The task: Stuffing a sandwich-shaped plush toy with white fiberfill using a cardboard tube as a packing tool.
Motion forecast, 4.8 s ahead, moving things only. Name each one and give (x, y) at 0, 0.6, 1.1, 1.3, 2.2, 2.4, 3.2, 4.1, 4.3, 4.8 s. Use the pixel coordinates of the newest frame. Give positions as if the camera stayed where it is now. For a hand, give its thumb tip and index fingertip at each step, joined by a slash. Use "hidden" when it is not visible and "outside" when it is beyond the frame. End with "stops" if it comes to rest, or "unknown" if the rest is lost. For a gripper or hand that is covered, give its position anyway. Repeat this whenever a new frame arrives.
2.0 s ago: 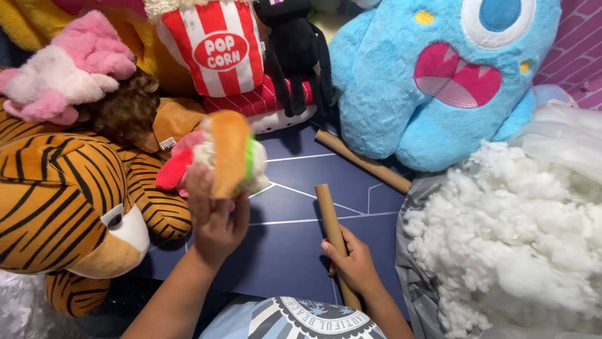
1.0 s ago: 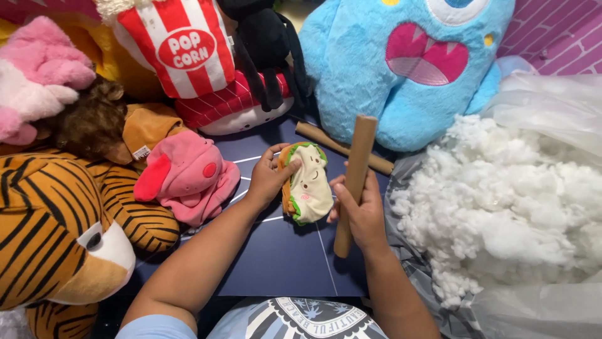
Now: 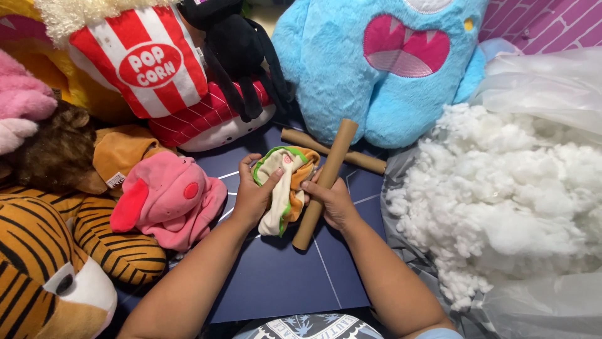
sandwich-shaped plush toy: (285, 186) (295, 185) (296, 175) (310, 169) (292, 176) (289, 176) (296, 200) (277, 181) stops
brown cardboard tube: (325, 185) (345, 175) (328, 184) (340, 181) (327, 184) (335, 182) (341, 186) (332, 187) (330, 180) (318, 191)
left hand: (280, 173)/(257, 158) (273, 177)/(274, 170) (273, 195)/(284, 156) (292, 216)/(296, 170) (303, 200)/(298, 191) (286, 191)/(287, 188) (281, 191)/(270, 186) (269, 206)/(297, 202) (290, 194)/(294, 197) (269, 181)/(271, 160)
right hand: (301, 185)/(313, 183) (328, 166)/(336, 167) (308, 178)/(318, 177) (327, 168)/(333, 171) (302, 188)/(311, 177) (308, 186)/(318, 174) (323, 202)/(322, 179) (314, 203)/(309, 181) (313, 177)/(313, 162) (307, 181)/(310, 162)

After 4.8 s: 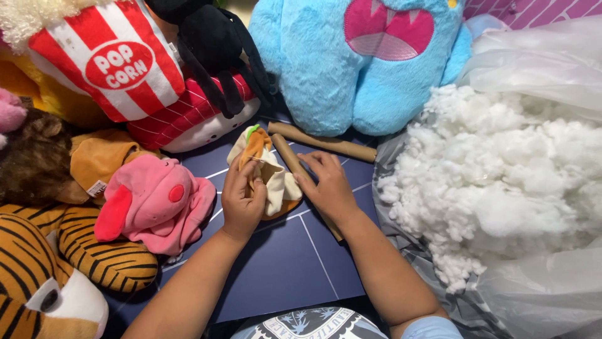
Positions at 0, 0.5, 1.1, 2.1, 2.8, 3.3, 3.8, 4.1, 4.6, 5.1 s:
sandwich-shaped plush toy: (266, 173) (246, 165) (262, 174) (260, 173) (263, 162) (266, 166) (259, 159) (262, 161) (277, 164) (264, 159)
brown cardboard tube: (307, 186) (325, 181) stops
handful of white fiberfill: hidden hidden hidden (491, 179) (272, 200) (294, 190) (274, 189) (280, 198) (300, 207) (286, 212)
left hand: (257, 179)/(257, 157) (271, 187)/(277, 173) (277, 189)/(277, 160) (276, 189)/(274, 159) (286, 190)/(280, 160) (300, 205)/(290, 170) (278, 187)/(269, 166) (285, 188)/(278, 166) (301, 198)/(292, 172) (278, 188)/(277, 165)
right hand: (296, 176)/(298, 156) (443, 171)/(466, 122) (451, 138)/(420, 141) (485, 164)/(502, 174) (280, 209)/(280, 204) (277, 175)/(291, 172) (278, 198)/(289, 162) (274, 191)/(281, 187) (285, 190)/(301, 180) (275, 189)/(276, 181)

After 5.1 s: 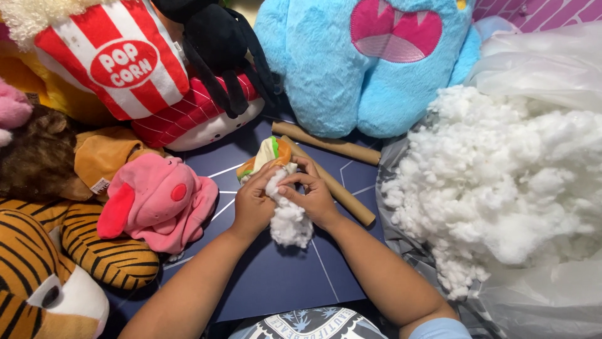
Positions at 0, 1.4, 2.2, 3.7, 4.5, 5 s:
sandwich-shaped plush toy: (268, 159) (271, 165) (269, 166) (284, 176) (287, 166) (275, 160)
handful of white fiberfill: (289, 213) (302, 198) (292, 191) (308, 191) (288, 199) (281, 198)
left hand: (281, 189)/(281, 165) (295, 196)/(296, 176) (278, 190)/(288, 172) (301, 213)/(304, 189) (271, 187)/(277, 182) (264, 191)/(273, 187)
right hand: (278, 190)/(280, 181) (286, 183)/(293, 177) (286, 184)/(290, 175) (289, 187)/(304, 163) (285, 183)/(290, 180) (289, 192)/(273, 171)

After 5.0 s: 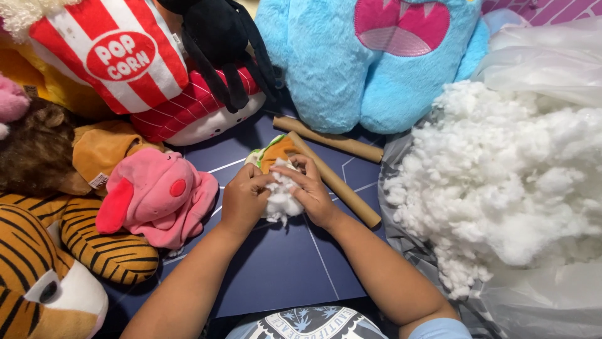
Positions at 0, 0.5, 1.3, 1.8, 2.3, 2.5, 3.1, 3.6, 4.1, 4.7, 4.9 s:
sandwich-shaped plush toy: (276, 156) (277, 163) (269, 151) (270, 154) (280, 164) (277, 155) (274, 165) (270, 170) stops
brown cardboard tube: (334, 181) (334, 181) (334, 181) (334, 181) (334, 181) (334, 181) (398, 184) (310, 162) (323, 162) (315, 156) (325, 154)
handful of white fiberfill: (281, 195) (298, 198) (279, 176) (277, 182) (298, 191) (280, 181) (274, 173) (274, 185) (278, 180) stops
left hand: (264, 188)/(274, 184) (286, 197)/(297, 182) (264, 181)/(274, 166) (268, 180)/(279, 168) (303, 210)/(301, 182) (280, 187)/(283, 169) (269, 175)/(266, 149) (265, 182)/(271, 152) (268, 176)/(269, 152) (266, 180)/(272, 153) (269, 181)/(271, 153)
right hand: (289, 189)/(273, 168) (290, 175)/(296, 176) (286, 178)/(292, 153) (283, 178)/(289, 166) (304, 172)/(313, 168) (288, 175)/(295, 165) (381, 160)/(388, 168) (288, 147)/(298, 166) (300, 145)/(311, 161) (291, 146)/(300, 158) (302, 138)/(309, 152)

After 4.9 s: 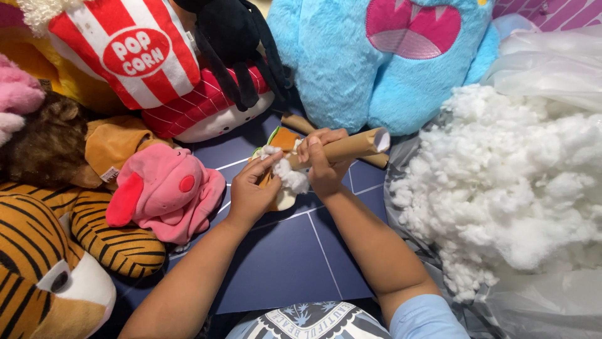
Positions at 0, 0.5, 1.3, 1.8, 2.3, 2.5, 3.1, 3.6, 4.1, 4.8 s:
sandwich-shaped plush toy: (279, 168) (281, 159) (274, 158) (275, 155) (273, 160) (276, 161) (275, 165) (275, 164) (275, 163) (272, 159)
brown cardboard tube: (336, 151) (369, 159) (326, 155) (343, 158) (328, 160) (337, 165) (357, 159) (352, 142) (351, 167) (312, 165)
handful of white fiberfill: (288, 175) (289, 178) (282, 186) (286, 182) (286, 181) (287, 185) (276, 176) (279, 175) (273, 176) hidden
left hand: (278, 178)/(280, 150) (274, 171)/(275, 151) (269, 173)/(279, 171) (262, 176)/(259, 172) (266, 171)/(254, 161) (264, 170)/(255, 180) (261, 165)/(257, 180) stops
right hand: (312, 136)/(319, 149) (344, 146)/(358, 158) (298, 147)/(310, 155) (331, 141)/(340, 153) (304, 147)/(314, 159) (312, 153)/(322, 165) (322, 154)/(339, 164) (319, 139)/(332, 146) (327, 152)/(339, 162) (278, 161)/(290, 168)

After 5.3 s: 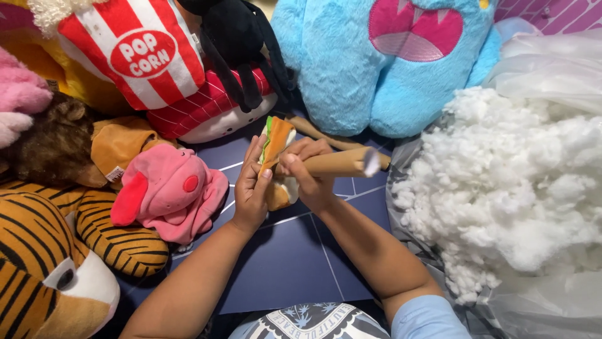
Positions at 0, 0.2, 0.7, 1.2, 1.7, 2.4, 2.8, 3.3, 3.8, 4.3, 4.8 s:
sandwich-shaped plush toy: (277, 160) (279, 159) (282, 174) (286, 185) (283, 192) (284, 182) (283, 190) (275, 193) (273, 203) (268, 209) (260, 194)
brown cardboard tube: (325, 165) (323, 158) (350, 137) (376, 136) (330, 151) (375, 149) (339, 152) (330, 163) (304, 170) (306, 166) (391, 143)
left hand: (269, 169)/(268, 185) (272, 170)/(270, 183) (278, 157)/(270, 151) (278, 171)/(266, 142) (273, 166)/(267, 156) (256, 162)/(271, 155) (259, 157)/(274, 157) (247, 152)/(262, 157) (248, 150)/(272, 153) (258, 158)/(274, 165) (260, 153)/(276, 157)
right hand: (288, 154)/(299, 163) (295, 148)/(306, 155) (369, 93)/(386, 87) (437, 95)/(456, 92) (343, 113)/(362, 106) (435, 137)/(458, 129) (367, 116)/(392, 106) (341, 127)/(360, 113) (286, 138)/(300, 120) (308, 138)/(325, 118) (459, 158)/(489, 137)

